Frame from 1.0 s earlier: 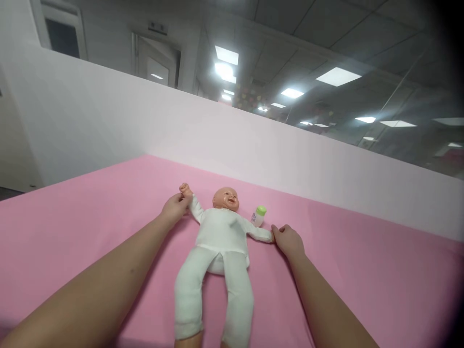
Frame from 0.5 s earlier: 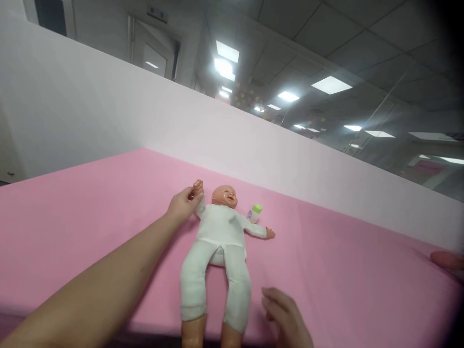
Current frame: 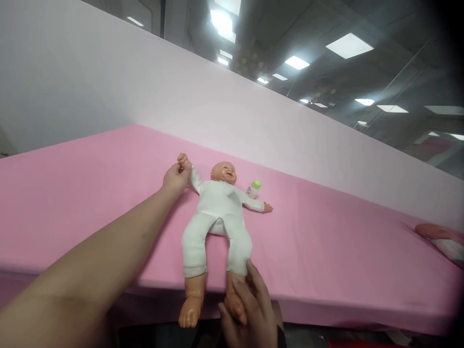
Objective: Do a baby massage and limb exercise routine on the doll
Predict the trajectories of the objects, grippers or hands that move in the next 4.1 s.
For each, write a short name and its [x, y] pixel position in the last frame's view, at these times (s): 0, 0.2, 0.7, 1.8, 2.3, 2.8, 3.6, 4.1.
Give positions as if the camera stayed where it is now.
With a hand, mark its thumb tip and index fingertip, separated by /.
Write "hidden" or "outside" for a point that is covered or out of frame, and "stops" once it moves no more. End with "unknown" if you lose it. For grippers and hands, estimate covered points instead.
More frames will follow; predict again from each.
left hand: [190, 165]/[188, 168] [207, 174]/[205, 171] [219, 192]/[222, 188] [183, 160]/[185, 169] [217, 177]/[217, 175] [222, 193]/[225, 188] [184, 162]/[186, 171] unknown
right hand: [230, 299]/[234, 281] [239, 258]/[244, 244] [226, 213]/[228, 201] [231, 285]/[231, 271] [238, 256]/[241, 242] [227, 225]/[228, 210] [239, 268]/[238, 251] [231, 288]/[228, 269]

